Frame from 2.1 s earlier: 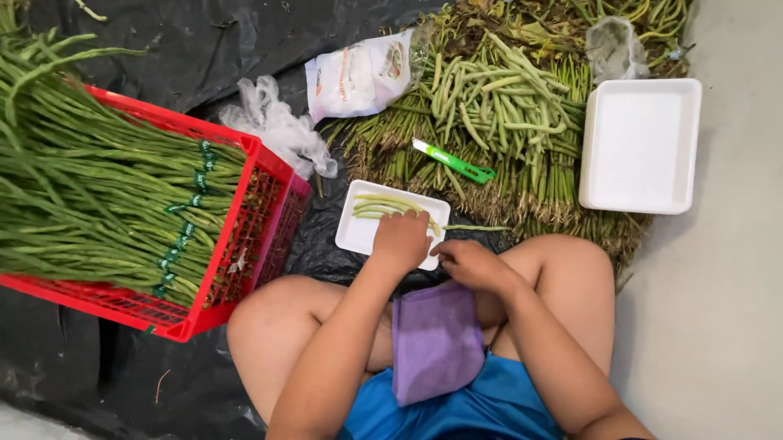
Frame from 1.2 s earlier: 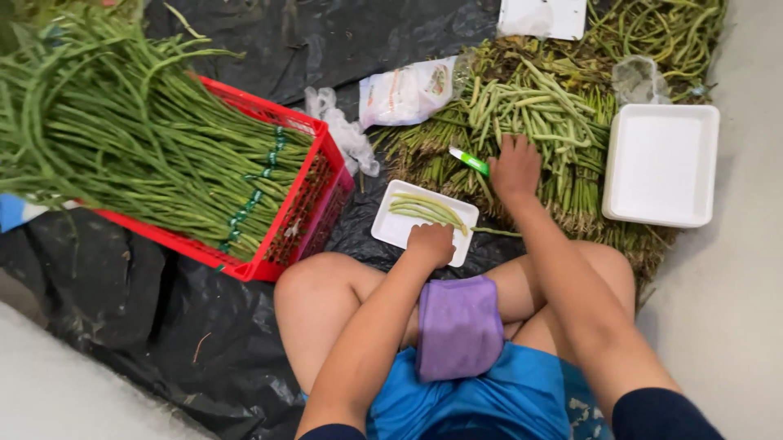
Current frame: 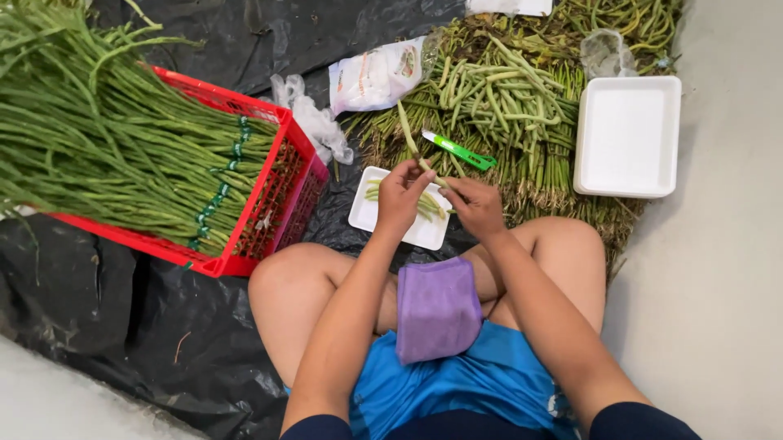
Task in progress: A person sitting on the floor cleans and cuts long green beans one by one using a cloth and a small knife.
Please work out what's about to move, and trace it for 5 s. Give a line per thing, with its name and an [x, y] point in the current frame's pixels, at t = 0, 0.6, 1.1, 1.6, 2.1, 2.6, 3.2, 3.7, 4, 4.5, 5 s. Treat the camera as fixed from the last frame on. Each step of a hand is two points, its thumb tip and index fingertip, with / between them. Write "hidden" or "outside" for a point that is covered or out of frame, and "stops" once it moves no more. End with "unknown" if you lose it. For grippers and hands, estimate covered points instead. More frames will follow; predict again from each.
purple cloth: [437, 309] [437, 309] [437, 309] [440, 298] [471, 180] [471, 189] [476, 180] [482, 176] [485, 173] [512, 157] [482, 167]
pale green bean pod: [416, 149] [417, 152] [406, 135] [410, 118] [450, 147] [472, 174] [474, 180] [476, 186] [477, 189] [465, 154] [442, 132]
left hand: [433, 175]/[429, 165] [442, 182]/[430, 165] [423, 173]/[416, 151] [407, 168]/[410, 154] [443, 183]/[441, 171] [458, 197]/[459, 204] [463, 200]/[460, 207] [469, 202]/[460, 211] [470, 204]/[460, 211] [440, 183]/[446, 184] [422, 174]/[425, 172]
right hand: [443, 188]/[440, 177] [442, 192]/[438, 185] [420, 274]/[409, 236] [431, 281]/[435, 277] [501, 185]/[471, 173] [463, 179]/[470, 169] [479, 166]/[483, 163] [488, 159]/[488, 166] [496, 156]/[494, 163] [534, 139]/[531, 143] [505, 149]/[498, 149]

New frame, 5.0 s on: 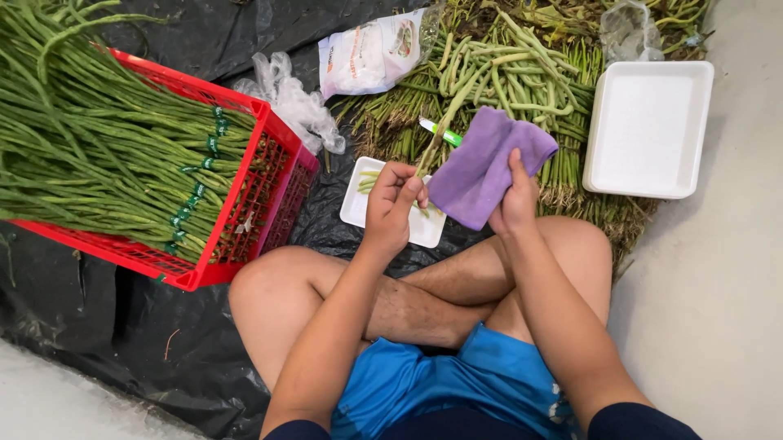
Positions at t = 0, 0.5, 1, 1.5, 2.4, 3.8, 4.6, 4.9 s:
purple cloth: [487, 165] [458, 179] [473, 182] [494, 162] [456, 194] [442, 200] [474, 173] [434, 194]
pale green bean pod: [442, 128] [456, 145] [471, 165] [485, 173] [459, 168] [450, 175] [471, 177] [431, 154]
left hand: [417, 179]/[420, 176] [448, 199]/[449, 187] [459, 204]/[451, 209] [459, 212]/[452, 212] [444, 216]/[439, 219] [436, 219]/[438, 212] [443, 215]/[440, 215] [421, 204]/[424, 192]
right hand: [515, 146]/[507, 145] [456, 183]/[467, 169] [478, 170]/[487, 160] [513, 150]/[520, 143] [456, 185]/[481, 160] [446, 190]/[460, 171] [488, 160]/[503, 146] [440, 184]/[451, 166]

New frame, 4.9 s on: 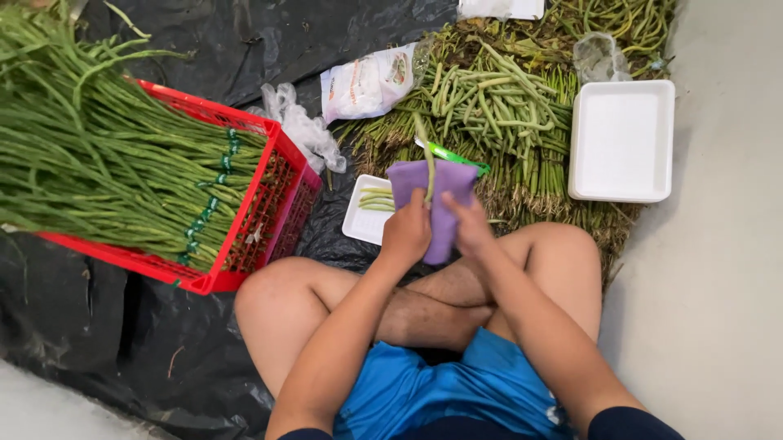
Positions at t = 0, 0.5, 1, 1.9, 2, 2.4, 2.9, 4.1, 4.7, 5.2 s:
purple cloth: [434, 199] [445, 197] [443, 200] [448, 202] [449, 201] [449, 205] [457, 204] [464, 200] [456, 199] [456, 199]
pale green bean pod: [431, 164] [446, 175] [445, 172] [450, 174] [451, 172] [449, 176] [459, 176] [466, 178] [452, 168] [452, 173]
left hand: [423, 208]/[425, 199] [436, 212]/[438, 212] [435, 213]/[437, 214] [441, 216]/[444, 215] [442, 217]/[444, 214] [438, 222]/[440, 219] [452, 222]/[444, 224] [457, 222]/[445, 228] [447, 209]/[447, 222] [452, 216]/[446, 223]
right hand: [439, 191]/[449, 177] [442, 192]/[465, 177] [440, 193]/[461, 176] [449, 200]/[465, 185] [448, 201]/[465, 186] [449, 203]/[461, 184] [459, 196]/[472, 177] [472, 189]/[482, 174] [460, 188]/[472, 167] [455, 196]/[464, 183]

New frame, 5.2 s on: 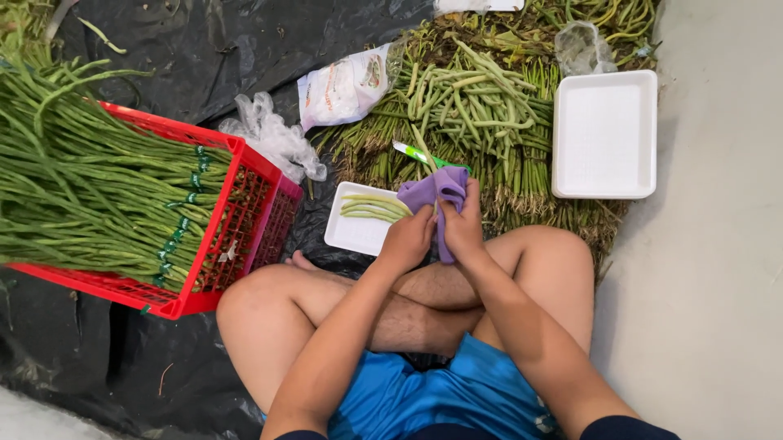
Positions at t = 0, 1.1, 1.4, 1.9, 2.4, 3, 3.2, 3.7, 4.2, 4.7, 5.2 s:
purple cloth: [439, 200] [426, 215] [434, 226] [443, 214] [444, 216] [460, 212] [468, 208] [482, 201] [441, 210] [444, 201] [464, 195]
pale green bean pod: [434, 174] [419, 182] [440, 191] [441, 198] [448, 191] [462, 206] [469, 209] [475, 199] [441, 176] [445, 178] [475, 165]
left hand: [436, 218]/[431, 225] [425, 234]/[423, 230] [419, 237]/[420, 236] [409, 238]/[413, 234] [424, 237]/[429, 235] [438, 244]/[438, 245] [440, 249]/[441, 247] [439, 236]/[443, 242] [433, 228]/[431, 234] [437, 234]/[444, 230] [441, 231]/[443, 234]
right hand: [437, 198]/[447, 183] [418, 214]/[428, 198] [444, 216]/[444, 214] [470, 203]/[454, 199] [453, 205]/[462, 189] [480, 197]/[487, 188] [488, 187]/[502, 182] [510, 187]/[525, 184] [451, 205]/[468, 182] [452, 188]/[478, 174] [480, 178]/[506, 165]

